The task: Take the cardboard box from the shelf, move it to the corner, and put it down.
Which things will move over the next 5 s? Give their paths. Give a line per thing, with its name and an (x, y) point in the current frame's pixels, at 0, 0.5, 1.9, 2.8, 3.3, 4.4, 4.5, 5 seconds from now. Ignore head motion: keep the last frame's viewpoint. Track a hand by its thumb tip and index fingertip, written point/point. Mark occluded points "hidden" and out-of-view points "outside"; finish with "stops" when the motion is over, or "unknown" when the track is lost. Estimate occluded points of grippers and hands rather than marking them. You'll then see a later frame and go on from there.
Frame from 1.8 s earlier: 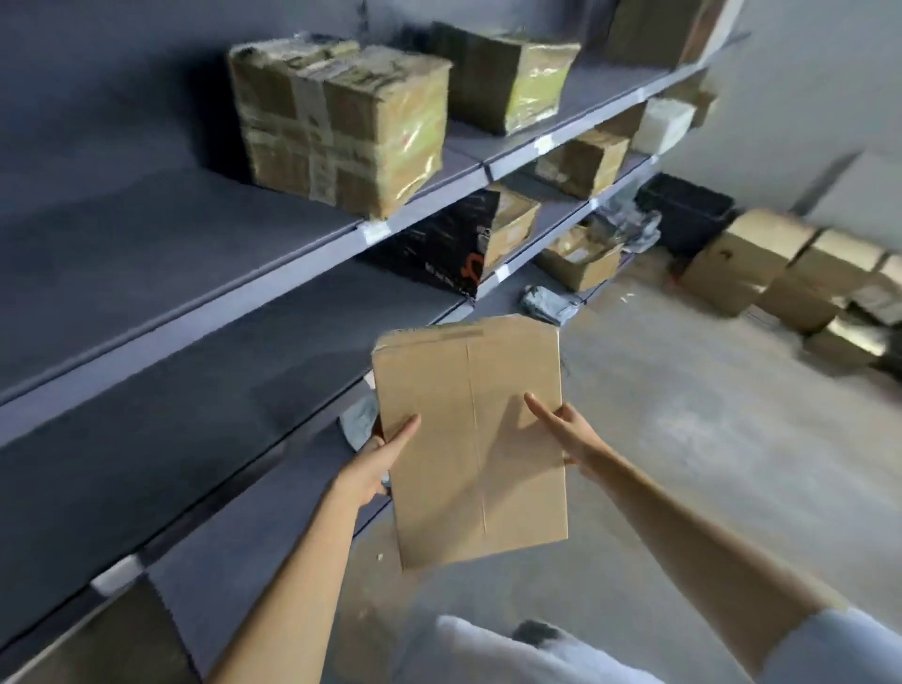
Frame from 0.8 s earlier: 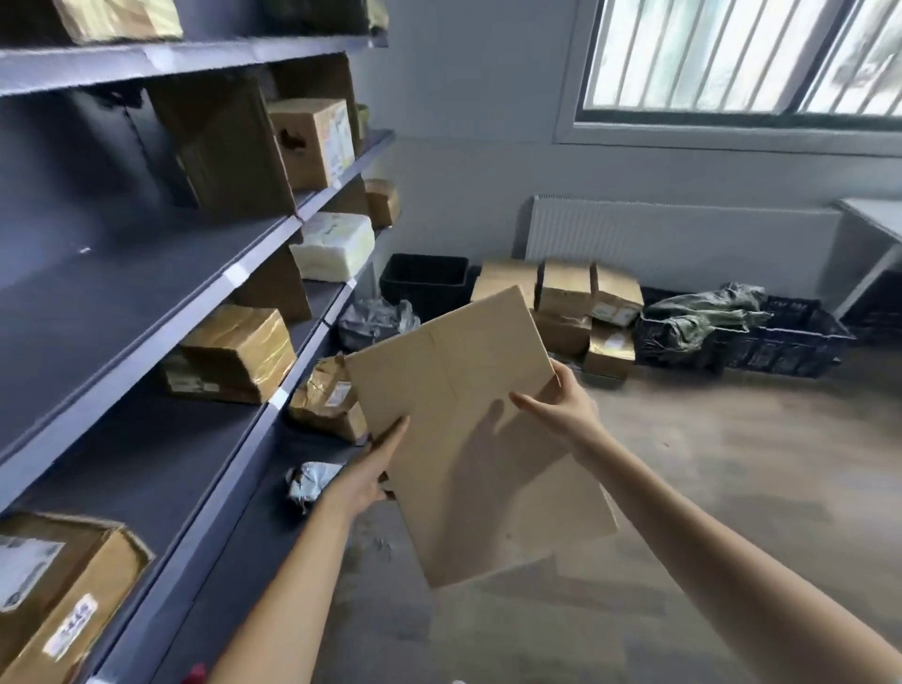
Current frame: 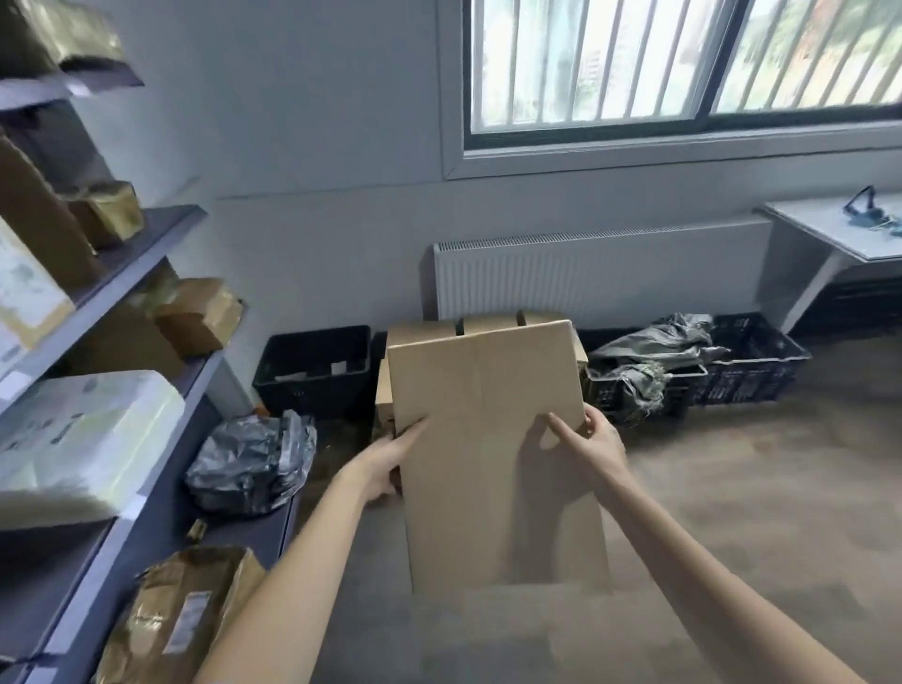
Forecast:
plain cardboard box: (493, 458) (458, 318) (498, 303) hidden hidden hidden hidden hidden
cardboard box with red handwriting and shipping labels: (25, 296) (25, 296) (25, 296) (25, 296) (25, 296) (2, 318) (8, 324) (77, 350)
left hand: (431, 419)/(423, 427) (420, 290)/(414, 307) (478, 291)/(470, 294) (314, 263)/(303, 267) (134, 339)/(97, 357) outside outside (42, 335)/(19, 349)
right hand: (544, 416)/(556, 405) (485, 287)/(496, 288) (515, 290)/(520, 295) (319, 246)/(307, 257) (140, 246)/(113, 249) (30, 184)/(44, 221) (37, 193)/(47, 241) (118, 278)/(134, 294)

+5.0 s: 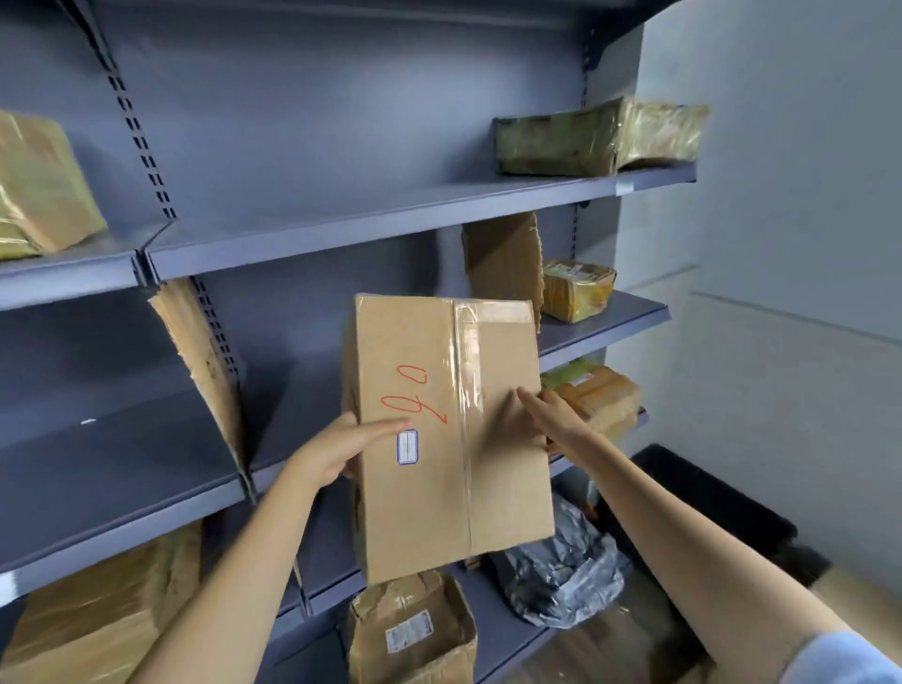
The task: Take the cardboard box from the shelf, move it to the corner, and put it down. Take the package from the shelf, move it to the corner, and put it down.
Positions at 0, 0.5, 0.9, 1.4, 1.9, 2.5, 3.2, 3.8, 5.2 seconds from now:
cardboard box with red handwriting and shipping labels: (448, 430) (687, 561) outside (876, 650) (893, 661) outside outside stops
white foam package: (461, 481) (461, 481) (461, 481) (461, 481) (461, 481) (461, 481) (461, 481) (461, 481) (498, 508)
left hand: (416, 424)/(408, 416) (656, 524)/(651, 525) outside (836, 581)/(854, 625) (889, 625)/(884, 650) outside (803, 517)/(775, 515) (514, 516)/(493, 513) (476, 585)/(455, 608)
right hand: (517, 387)/(527, 399) (810, 510)/(811, 533) outside outside outside outside (888, 468)/(875, 477) (619, 462)/(613, 469) (565, 517)/(571, 531)

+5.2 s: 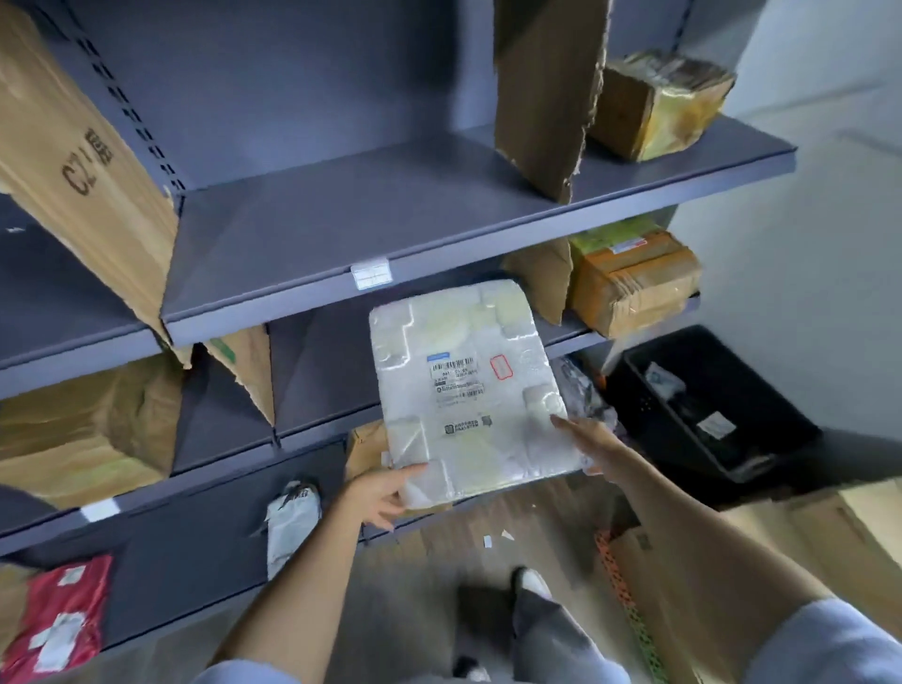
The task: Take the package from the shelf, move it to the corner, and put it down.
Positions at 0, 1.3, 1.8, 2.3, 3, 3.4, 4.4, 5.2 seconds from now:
white foam package: (472, 392) (775, 581) (799, 589) (784, 588) stops
left hand: (432, 464)/(413, 474) (802, 655)/(777, 643) (842, 623)/(832, 629) (625, 498)/(610, 496) outside outside outside unknown
right hand: (552, 413)/(556, 425) outside outside/(895, 613) (777, 510)/(757, 498) (127, 571)/(114, 543) outside outside unknown

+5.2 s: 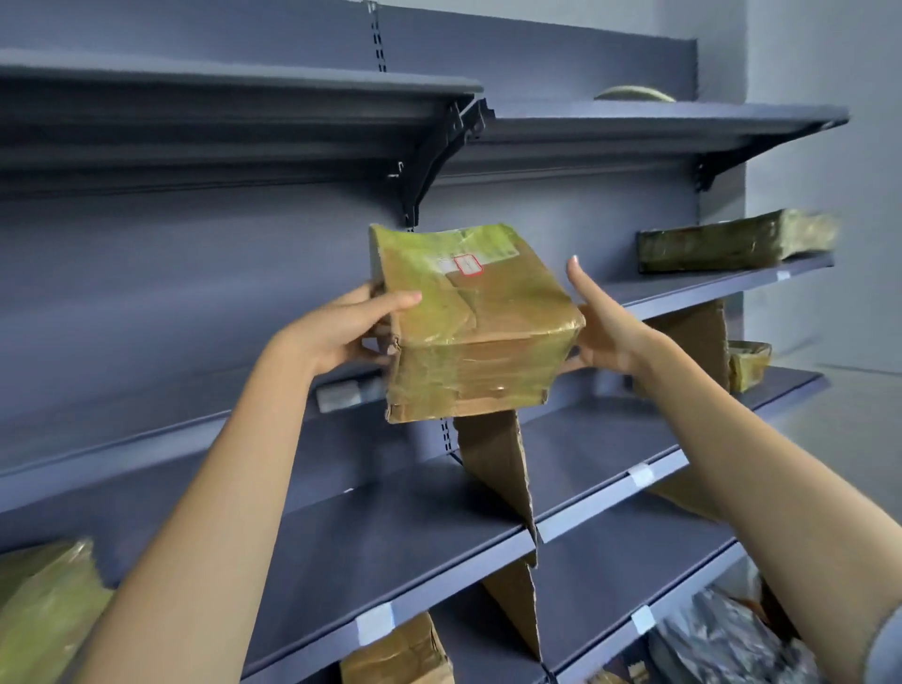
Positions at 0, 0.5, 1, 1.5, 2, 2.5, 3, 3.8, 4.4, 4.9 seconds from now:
yellow-taped package with small red sticker: (472, 322) outside outside outside hidden hidden hidden hidden hidden hidden
left hand: (421, 295)/(418, 303) outside outside outside outside unknown
right hand: (565, 258)/(513, 312) outside unknown

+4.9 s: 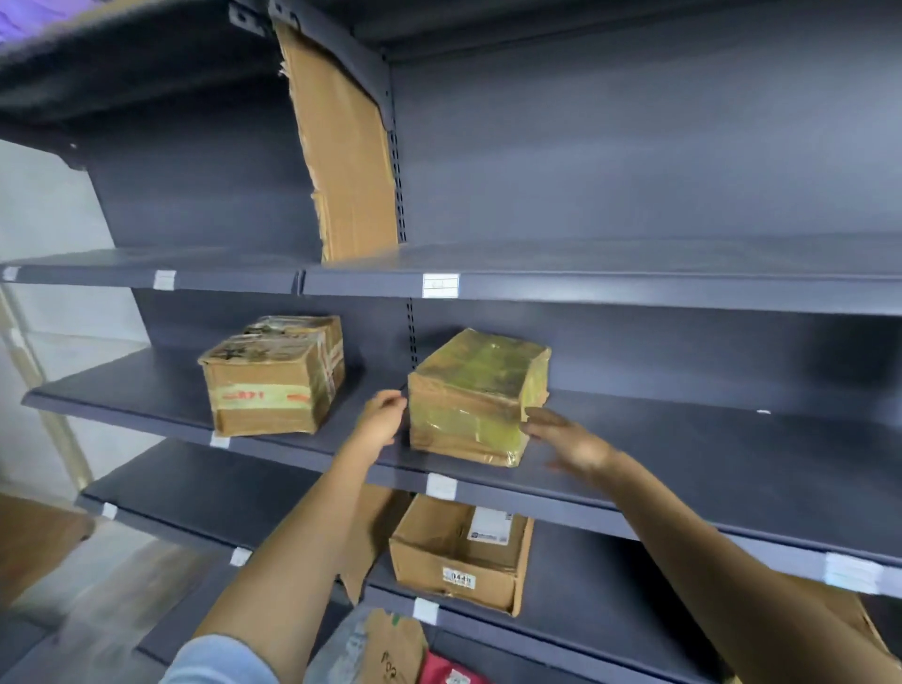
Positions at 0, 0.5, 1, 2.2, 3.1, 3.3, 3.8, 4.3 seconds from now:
oblong package wrapped in yellow-green tape: (478, 398) (521, 399) outside hidden hidden hidden hidden hidden
left hand: (401, 395)/(402, 395) (472, 371)/(466, 379) outside unknown
right hand: (519, 421)/(522, 407) (560, 397)/(571, 401) outside unknown

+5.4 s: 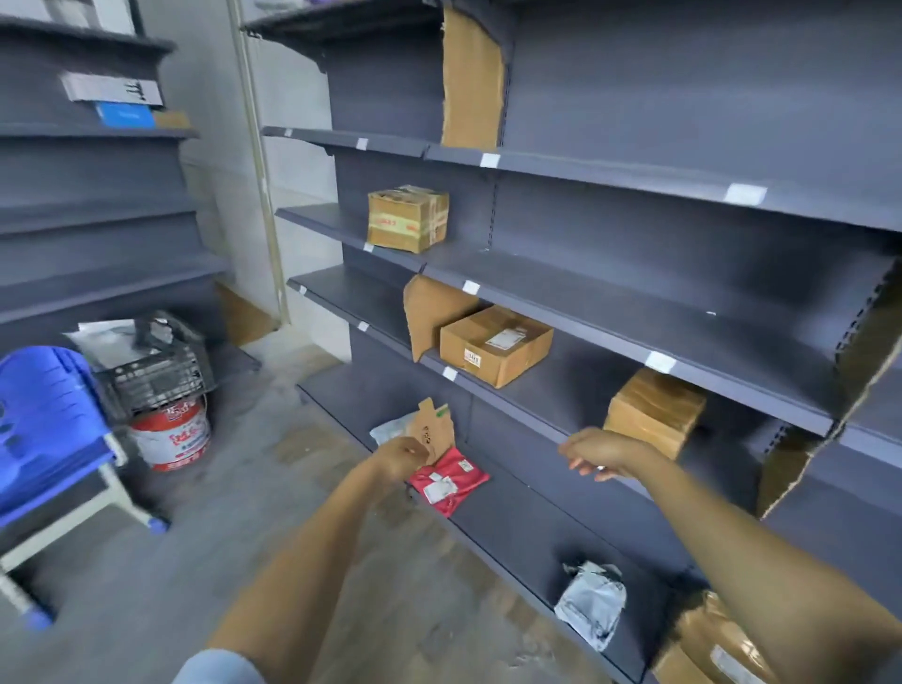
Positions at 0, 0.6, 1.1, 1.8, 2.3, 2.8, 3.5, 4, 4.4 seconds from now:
worn cardboard package with red-lettered tape: (407, 217) (407, 217) (407, 217) (401, 217) (461, 293) outside hidden hidden hidden
left hand: (421, 456)/(427, 452) (280, 307)/(287, 311) (325, 217)/(328, 225) (378, 191)/(389, 212) (443, 269)/(445, 284) outside unknown
right hand: (566, 450)/(563, 454) (387, 283)/(384, 282) (415, 207)/(425, 212) (418, 205)/(411, 211) (439, 262)/(458, 280) outside unknown

